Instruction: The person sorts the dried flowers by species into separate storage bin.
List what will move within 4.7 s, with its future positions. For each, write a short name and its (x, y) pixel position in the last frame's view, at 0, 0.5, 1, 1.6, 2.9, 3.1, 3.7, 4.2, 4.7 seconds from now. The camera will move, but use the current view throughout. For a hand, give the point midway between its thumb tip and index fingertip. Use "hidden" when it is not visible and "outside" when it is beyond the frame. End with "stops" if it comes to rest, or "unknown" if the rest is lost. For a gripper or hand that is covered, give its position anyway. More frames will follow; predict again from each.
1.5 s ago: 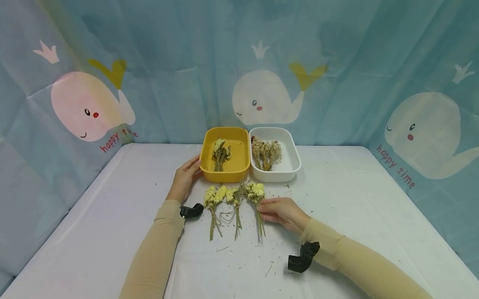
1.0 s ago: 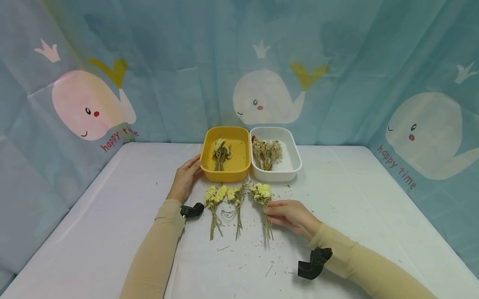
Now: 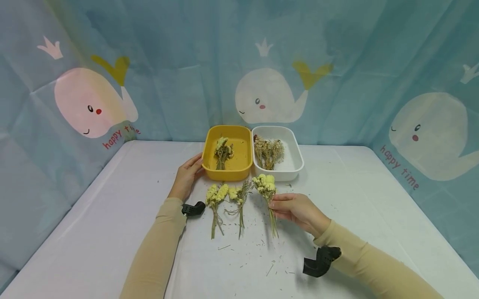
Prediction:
bunch of yellow dried flowers: (268, 199) (262, 189) (251, 165) (240, 149) (233, 148) (231, 149) (231, 154) stops
right hand: (264, 203) (257, 194) (245, 170) (234, 152) (226, 147) (224, 149) (224, 151) (225, 150) (229, 161)

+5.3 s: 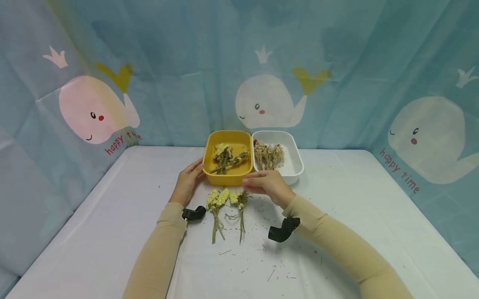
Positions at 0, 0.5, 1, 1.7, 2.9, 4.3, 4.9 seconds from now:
thin bunch of yellow dried flowers: (241, 209) (241, 209) (241, 209) (240, 209) (243, 208) (234, 154) (233, 153)
right hand: (237, 181) (241, 193) (241, 205) (233, 212) (235, 207) (228, 150) (226, 150)

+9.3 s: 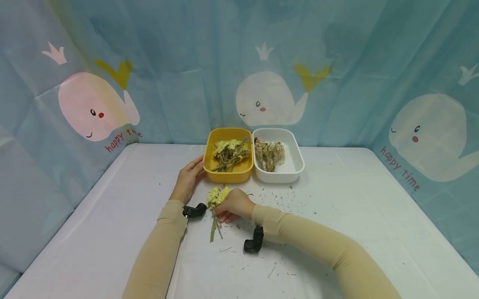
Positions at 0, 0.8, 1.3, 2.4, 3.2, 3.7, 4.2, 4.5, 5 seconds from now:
bunch of yellow dried flowers: (216, 209) (215, 210) (215, 210) (223, 211) (224, 195) (221, 163) (223, 150) (224, 146) (226, 146)
right hand: (206, 216) (206, 218) (205, 220) (215, 218) (217, 203) (214, 171) (214, 155) (215, 150) (218, 148)

